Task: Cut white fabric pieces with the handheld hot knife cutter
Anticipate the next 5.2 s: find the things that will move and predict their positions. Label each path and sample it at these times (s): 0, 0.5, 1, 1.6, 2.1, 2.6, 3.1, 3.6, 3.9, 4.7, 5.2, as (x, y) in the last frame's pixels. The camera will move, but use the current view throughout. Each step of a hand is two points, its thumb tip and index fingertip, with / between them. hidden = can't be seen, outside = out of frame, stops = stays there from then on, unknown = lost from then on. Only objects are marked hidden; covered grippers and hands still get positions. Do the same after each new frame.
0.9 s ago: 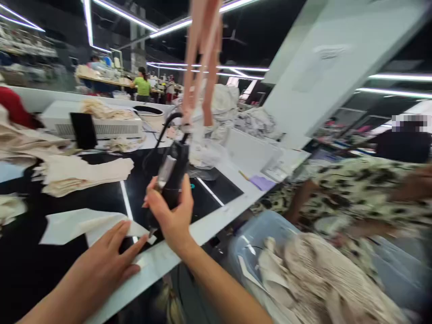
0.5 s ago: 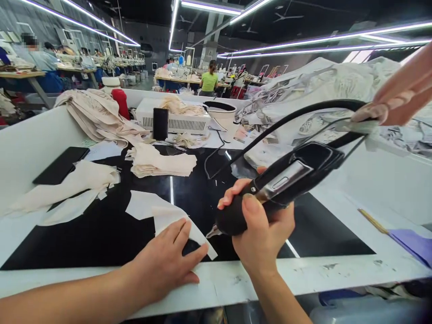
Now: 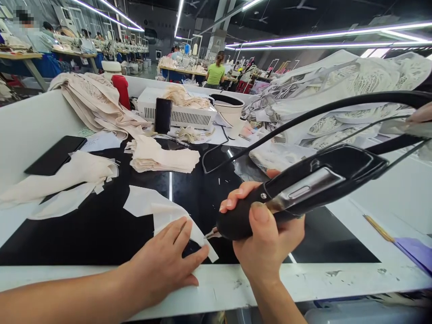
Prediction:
black handheld hot knife cutter: (297, 192) (293, 190) (264, 187) (260, 193) (276, 202) (295, 194) (283, 189) (272, 180) (260, 176) (294, 190) (314, 218)
white fabric piece: (167, 214) (168, 213) (162, 212) (162, 214) (165, 214) (167, 214) (166, 214) (167, 215) (168, 214) (165, 217) (165, 228)
left hand: (197, 282)/(205, 246) (197, 280)/(205, 245) (193, 279)/(203, 248) (183, 263)/(200, 242) (185, 273)/(192, 243) (192, 284)/(196, 245) (192, 282)/(197, 244) (192, 282)/(198, 244) (193, 281)/(198, 244) (164, 227)/(171, 231) (176, 242)/(180, 253)
right hand: (249, 196)/(269, 174) (246, 192)/(267, 173) (230, 186)/(246, 182) (218, 207)/(240, 198) (226, 205)/(245, 198) (245, 195)/(265, 176) (237, 189)/(259, 172) (231, 181)/(249, 168) (221, 177)/(237, 170) (250, 188)/(262, 185) (258, 220)/(271, 192)

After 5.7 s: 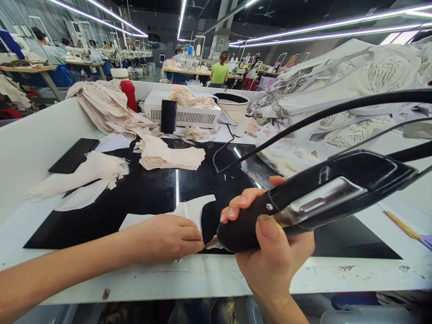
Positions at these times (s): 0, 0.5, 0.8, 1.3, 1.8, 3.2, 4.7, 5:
black handheld hot knife cutter: (314, 201) (305, 194) (305, 195) (303, 194) (303, 186) (283, 179) (266, 168) (264, 169)
white fabric piece: (174, 221) (173, 220) (175, 219) (177, 220) (175, 220) (171, 232) (176, 229) (172, 246)
left hand: (196, 247)/(201, 249) (191, 244)/(203, 249) (190, 240)/(202, 244) (188, 234)/(198, 239) (186, 235)/(196, 239) (190, 257)/(201, 242) (191, 256)/(197, 237) (181, 220)/(190, 223)
right hand: (257, 205)/(273, 181) (249, 200)/(266, 176) (247, 203)/(265, 178) (245, 201)/(263, 177) (247, 190)/(267, 170) (231, 182)/(252, 166) (224, 170)/(242, 157) (223, 173)/(243, 158)

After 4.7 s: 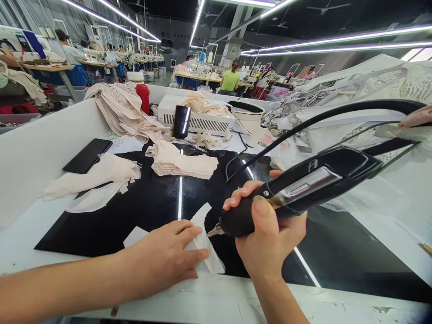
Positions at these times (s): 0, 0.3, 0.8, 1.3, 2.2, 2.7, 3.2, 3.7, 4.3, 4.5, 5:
black handheld hot knife cutter: (298, 190) (297, 191) (300, 192) (304, 185) (281, 170) (290, 175) (316, 174) stops
white fabric piece: (186, 241) (181, 260) (180, 253) (181, 257) (183, 257) (176, 259) (170, 256) (173, 246) (198, 273) (190, 281) (186, 287)
teal thread snips: hidden hidden hidden hidden (294, 224) (294, 224) (294, 224) (277, 217) (372, 302) (330, 308) (274, 305)
left hand: (201, 274)/(208, 253) (191, 232)/(201, 236) (179, 218)/(198, 230) (182, 226)/(199, 236) (182, 225)/(203, 235) (179, 218)/(198, 223) (200, 235)/(199, 237) (187, 222)/(184, 226) (251, 276)/(219, 267) (255, 277)/(228, 261) (245, 286)/(234, 275)
right hand: (251, 189)/(270, 175) (252, 192)/(271, 176) (252, 192)/(272, 175) (253, 184)/(273, 169) (238, 169)/(258, 158) (254, 172)/(271, 170) (261, 216)/(266, 190) (257, 214)/(258, 204) (321, 252)/(272, 245) (292, 277)/(257, 257) (258, 281)/(226, 262)

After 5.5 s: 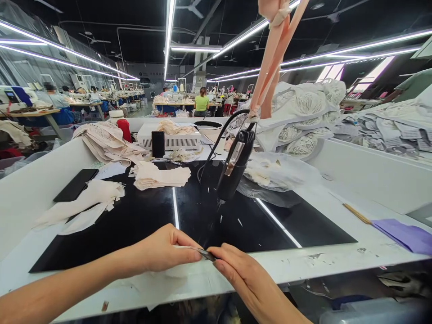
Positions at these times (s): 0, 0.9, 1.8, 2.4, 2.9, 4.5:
white fabric piece: (162, 277) (159, 282) (159, 286) (159, 288) (159, 290) (158, 219)
teal thread snips: (209, 256) (209, 259) (207, 261) (208, 263) (208, 265) (245, 209)
left hand: (202, 258)/(207, 262) (200, 261)/(205, 268) (200, 264)/(207, 279) (201, 268)/(208, 278) (204, 268)/(206, 287) (145, 193)/(146, 197)
right hand: (215, 257)/(199, 258) (214, 258)/(200, 259) (211, 260)/(203, 270) (211, 260)/(203, 272) (211, 262)/(202, 276) (166, 219)/(175, 229)

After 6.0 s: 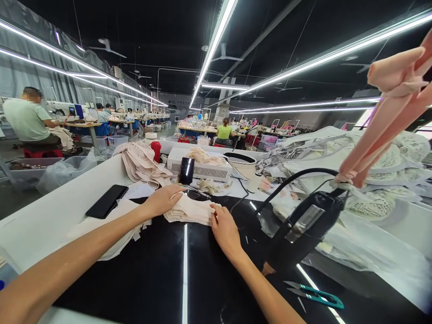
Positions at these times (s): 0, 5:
left hand: (181, 193)/(186, 190) (207, 308)/(211, 312)
right hand: (207, 212)/(208, 206) (282, 315)/(276, 299)

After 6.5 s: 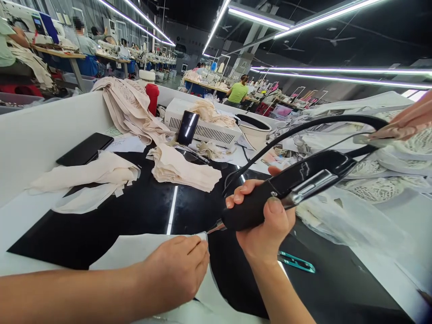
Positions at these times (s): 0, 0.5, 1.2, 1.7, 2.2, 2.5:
black handheld hot knife cutter: (287, 190) (282, 187) (287, 191) (287, 190) (298, 190) (286, 191)
right hand: (267, 192)/(269, 171) (266, 188)/(264, 176) (265, 194)/(267, 176) (264, 194)/(266, 175) (271, 192)/(272, 173) (257, 195)/(265, 174)

